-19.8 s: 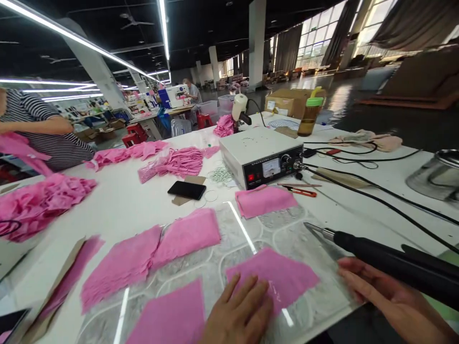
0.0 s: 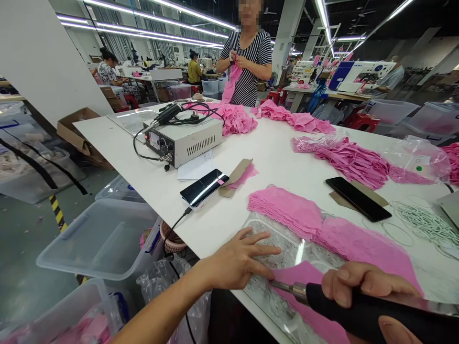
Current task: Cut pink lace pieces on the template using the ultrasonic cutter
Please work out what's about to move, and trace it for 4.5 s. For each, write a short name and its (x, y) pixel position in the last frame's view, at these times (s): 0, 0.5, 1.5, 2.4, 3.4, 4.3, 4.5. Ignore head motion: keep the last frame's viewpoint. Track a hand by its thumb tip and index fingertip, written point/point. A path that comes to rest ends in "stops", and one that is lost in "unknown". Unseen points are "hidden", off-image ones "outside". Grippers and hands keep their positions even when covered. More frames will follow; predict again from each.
black handheld ultrasonic cutter: (384, 313) (408, 314) (458, 314) hidden outside outside outside
left hand: (248, 265)/(271, 281) (266, 269)/(288, 279) (256, 286)/(276, 283) (255, 290)/(278, 291) (259, 283)/(279, 283) (257, 282)/(281, 285) (255, 284)/(279, 285)

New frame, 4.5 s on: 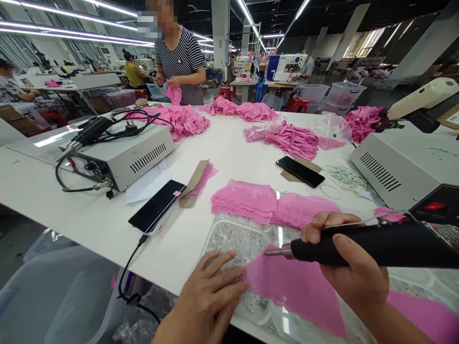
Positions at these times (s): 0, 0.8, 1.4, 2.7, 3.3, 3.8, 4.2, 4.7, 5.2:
black handheld ultrasonic cutter: (364, 245) (360, 252) (371, 247) (422, 248) (412, 241) outside (453, 255) outside outside
left hand: (229, 296)/(250, 286) (231, 292)/(247, 286) (226, 294)/(251, 280) (227, 290)/(249, 283) (227, 288)/(247, 281) stops
right hand: (330, 230)/(332, 231) (324, 235)/(323, 235) (331, 233)/(329, 232) (374, 231)/(372, 229) (362, 225)/(363, 225) (405, 236)/(398, 236) (394, 233)/(392, 236) outside/(451, 246) outside

